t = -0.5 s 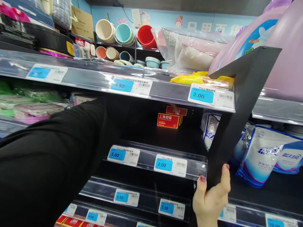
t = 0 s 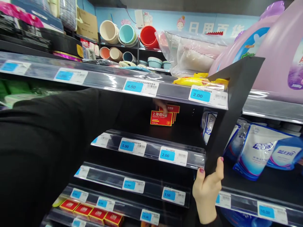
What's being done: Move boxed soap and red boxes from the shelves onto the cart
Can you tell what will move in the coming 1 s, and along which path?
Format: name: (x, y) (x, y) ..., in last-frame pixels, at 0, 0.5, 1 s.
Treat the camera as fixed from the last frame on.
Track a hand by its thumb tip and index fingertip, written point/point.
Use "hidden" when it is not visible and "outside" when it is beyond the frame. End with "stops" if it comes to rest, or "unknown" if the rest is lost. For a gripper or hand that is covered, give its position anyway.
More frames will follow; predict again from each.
red soap box: (161, 110) (141, 111) (117, 112)
row of red soap boxes: (157, 120) (141, 123) (123, 127)

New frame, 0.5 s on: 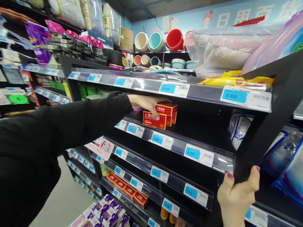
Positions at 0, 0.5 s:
red soap box: (169, 108) (151, 109)
row of red soap boxes: (169, 119) (155, 121)

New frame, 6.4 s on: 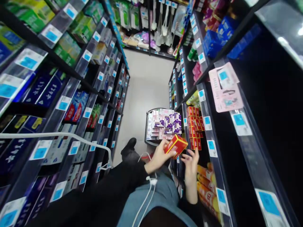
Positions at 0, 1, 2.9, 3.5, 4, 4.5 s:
red soap box: (176, 146) (178, 121) stops
pair of red soap boxes: (198, 124) (198, 124) (169, 166) (174, 168) (166, 158) (167, 131)
left hand: (176, 152)/(169, 147) (135, 151)/(136, 150) (160, 133)/(159, 122) (167, 128)/(168, 117) (161, 171)/(167, 152) (166, 139)/(167, 126)
right hand: (185, 157)/(193, 148) (174, 122)/(180, 120) (170, 163)/(169, 163) (174, 165)/(172, 166) (170, 159)/(170, 157) (171, 158)/(174, 154)

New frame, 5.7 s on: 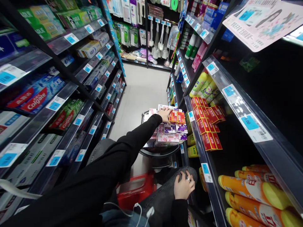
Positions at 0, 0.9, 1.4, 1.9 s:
left hand: (171, 125)/(173, 109) (186, 123)/(185, 113) (185, 124)/(184, 112) (170, 135)/(170, 120)

